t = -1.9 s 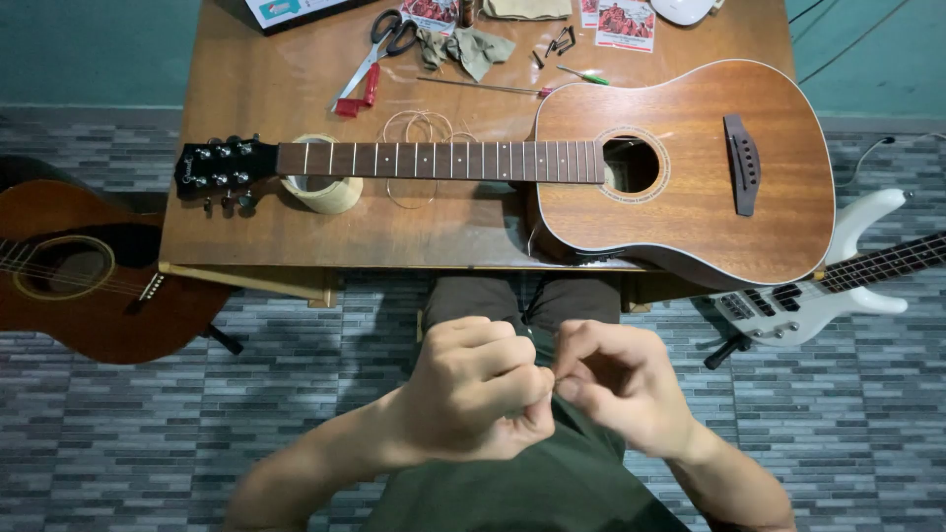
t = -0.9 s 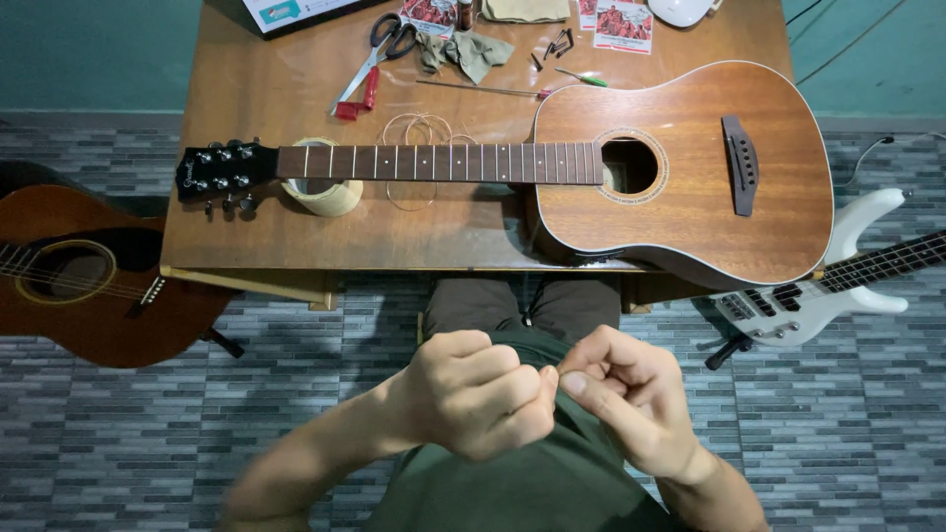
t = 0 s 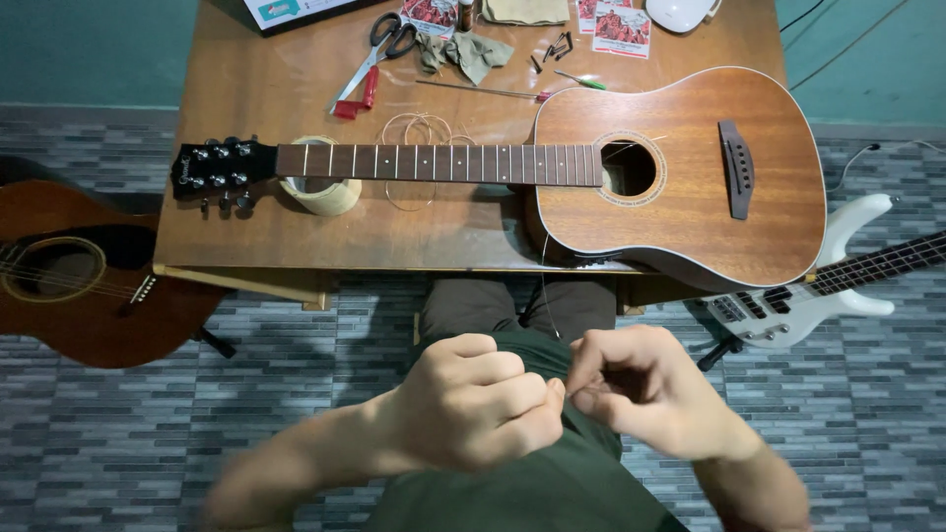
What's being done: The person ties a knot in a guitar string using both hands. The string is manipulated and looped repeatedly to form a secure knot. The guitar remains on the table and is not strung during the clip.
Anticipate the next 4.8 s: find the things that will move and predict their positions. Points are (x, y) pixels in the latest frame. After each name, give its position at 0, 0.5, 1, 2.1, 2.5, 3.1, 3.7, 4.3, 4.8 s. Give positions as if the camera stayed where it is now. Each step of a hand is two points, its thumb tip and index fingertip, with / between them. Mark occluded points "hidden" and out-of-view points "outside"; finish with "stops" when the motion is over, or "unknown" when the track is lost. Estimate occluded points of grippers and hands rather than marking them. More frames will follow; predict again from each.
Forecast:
thin metal guitar string: (565, 381) (557, 385) (560, 390) (570, 382) (571, 335) (584, 351) (582, 340) (589, 353) (594, 354)
left hand: (559, 387)/(544, 410) (565, 401)/(526, 428) (565, 408)/(527, 435) (558, 373)/(552, 378) (564, 366)/(568, 335) (557, 335)/(559, 323) (572, 347)/(574, 341) (581, 358)/(583, 355) (582, 358)/(585, 358)
right hand: (571, 396)/(590, 408) (576, 406)/(596, 406) (577, 411)/(593, 415) (586, 389)/(578, 375) (571, 351)/(566, 345) (668, 395)/(596, 323) (591, 349)/(595, 341) (599, 360)/(601, 353) (610, 356)/(605, 355)

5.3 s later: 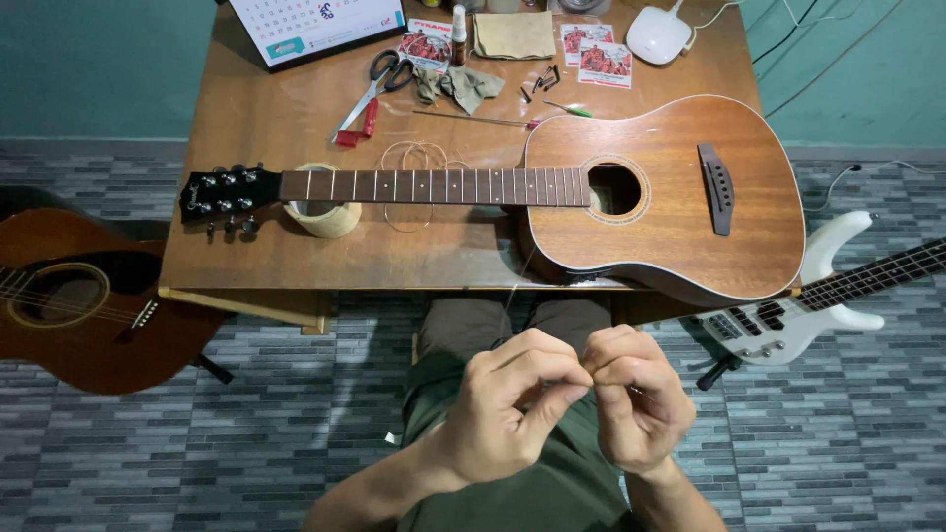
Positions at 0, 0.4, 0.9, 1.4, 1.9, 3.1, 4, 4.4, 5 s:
thin metal guitar string: (593, 381) (577, 371) (569, 356) (533, 352) (524, 362) (541, 377) (534, 383) (532, 389) (529, 376)
left hand: (579, 384)/(583, 380) (566, 369)/(569, 363) (564, 368)/(562, 356) (521, 357)/(523, 351) (510, 355)/(505, 355) (529, 374)/(524, 374) (511, 365)/(506, 368) (519, 379)/(517, 382) (490, 346)/(485, 352)
right hand: (609, 382)/(601, 381) (594, 382)/(594, 373) (583, 361)/(579, 355) (548, 361)/(544, 366) (545, 383)/(539, 380) (555, 401)/(572, 409) (557, 383)/(561, 397) (534, 389)/(571, 404) (553, 387)/(544, 376)

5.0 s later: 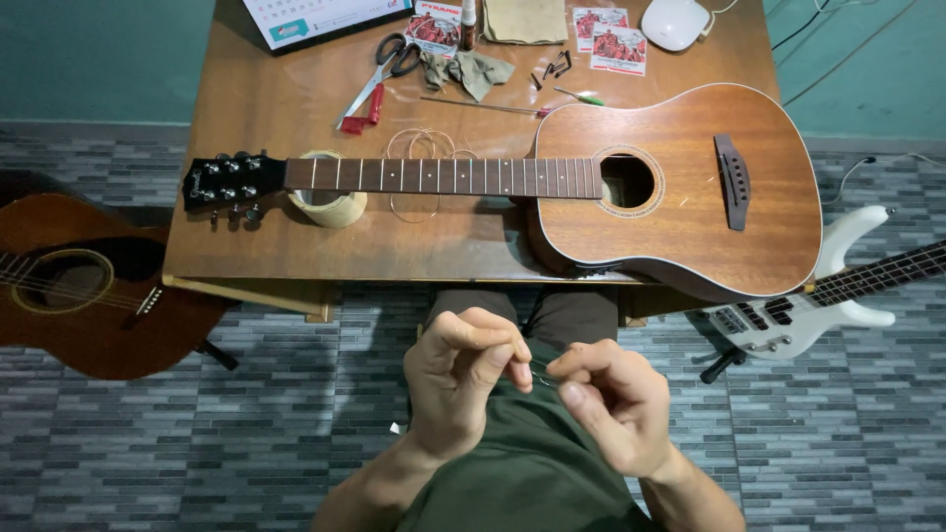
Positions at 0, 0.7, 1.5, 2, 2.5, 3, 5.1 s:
thin metal guitar string: (542, 375) (534, 362) (548, 352) (550, 350) (531, 360) (532, 387) (396, 344)
left hand: (503, 344)/(498, 350) (512, 339)/(497, 356) (514, 356)/(516, 359) (537, 360)/(529, 348) (523, 361)/(516, 364) (520, 393)/(510, 389) unknown
right hand: (567, 387)/(556, 374) (555, 372)/(543, 367) (572, 347)/(556, 344) (572, 355)/(558, 349) (537, 374)/(530, 354) (546, 377)/(544, 396) (693, 229)/(689, 225)

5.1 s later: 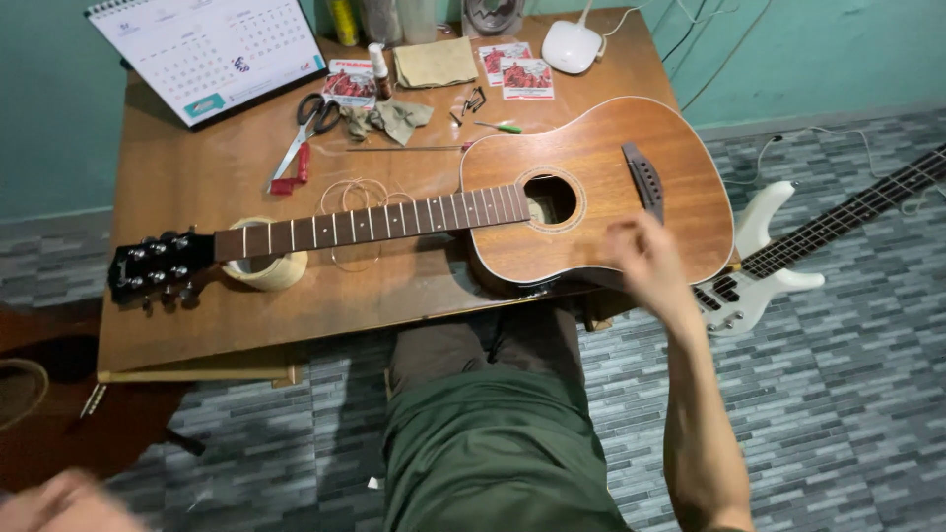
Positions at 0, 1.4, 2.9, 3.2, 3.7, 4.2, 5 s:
thin metal guitar string: (355, 399) (424, 331) (467, 319) (477, 322) (466, 339) (475, 333) (466, 322)
right hand: (617, 237)/(613, 234) (457, 354)/(440, 338) (470, 321)/(467, 324) (489, 331)/(499, 328) (475, 333)/(467, 331) (487, 319)/(474, 320) (482, 316)/(475, 298)

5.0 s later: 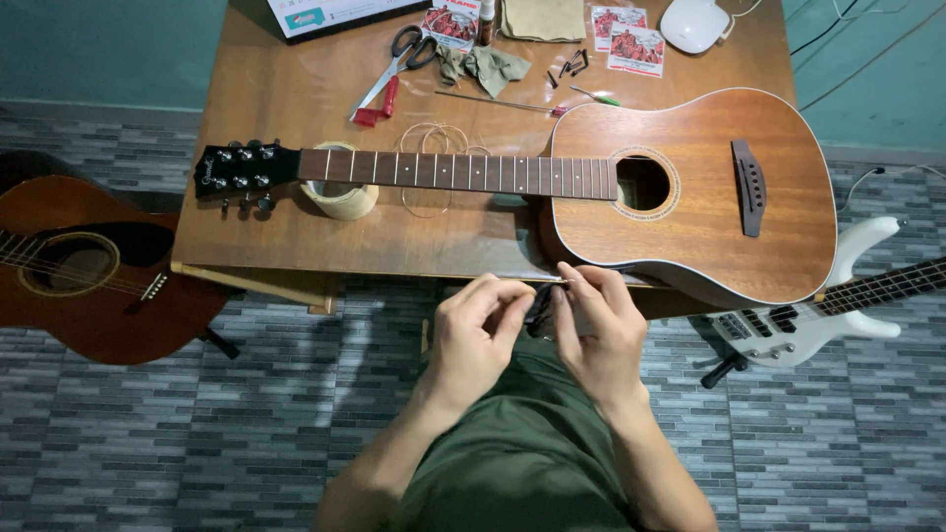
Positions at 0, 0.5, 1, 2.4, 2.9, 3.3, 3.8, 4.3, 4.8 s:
thin metal guitar string: (544, 290) (536, 305) (549, 319) (537, 313) (546, 308) (540, 314) (538, 313) (555, 311) (571, 308)
left hand: (533, 298)/(537, 296) (510, 284)/(537, 300) (525, 332)/(544, 341) (514, 308)/(532, 302) (519, 307)/(538, 301) (519, 309)/(539, 303) (514, 294)/(526, 305) (504, 309)/(519, 310) (537, 319)/(526, 267)
right hand: (561, 287)/(560, 267) (552, 298)/(537, 291) (582, 299)/(564, 289) (559, 306)/(548, 303) (570, 304)/(557, 297) (555, 311)/(541, 305) (575, 306)/(551, 304) (599, 303)/(584, 303) (608, 306)/(594, 304)

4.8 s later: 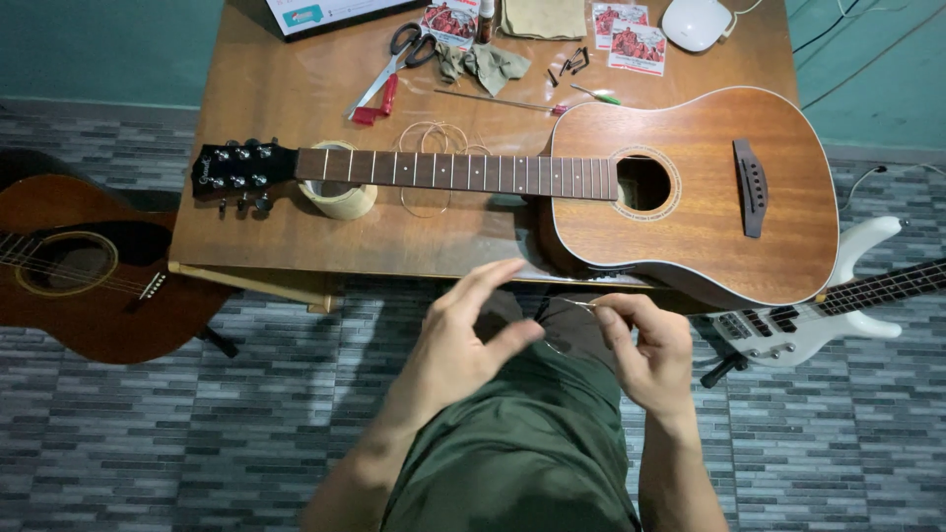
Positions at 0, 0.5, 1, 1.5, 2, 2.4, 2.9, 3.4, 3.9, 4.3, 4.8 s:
thin metal guitar string: (569, 310) (548, 314) (542, 313) (543, 317) (540, 312) (541, 326) (538, 324) (544, 304) (550, 296) (554, 287) (570, 295)
left hand: (535, 322)/(524, 270) (494, 313)/(538, 302) (506, 310)/(522, 309) (507, 303)/(531, 292) (521, 308)/(533, 302) (525, 321)/(531, 320) (523, 317)/(531, 316) (525, 305)/(528, 297) (539, 311)/(543, 310) (530, 309)/(536, 308) (541, 331)/(546, 329)
right hand: (607, 309)/(593, 306) (596, 302)/(583, 298) (575, 320)/(571, 325) (567, 313)/(557, 310) (561, 314)/(544, 310) (568, 326)/(549, 325) (560, 323)/(546, 319) (571, 299)/(569, 304) (570, 292)/(559, 275) (577, 292)/(588, 260) (588, 285)/(600, 283)

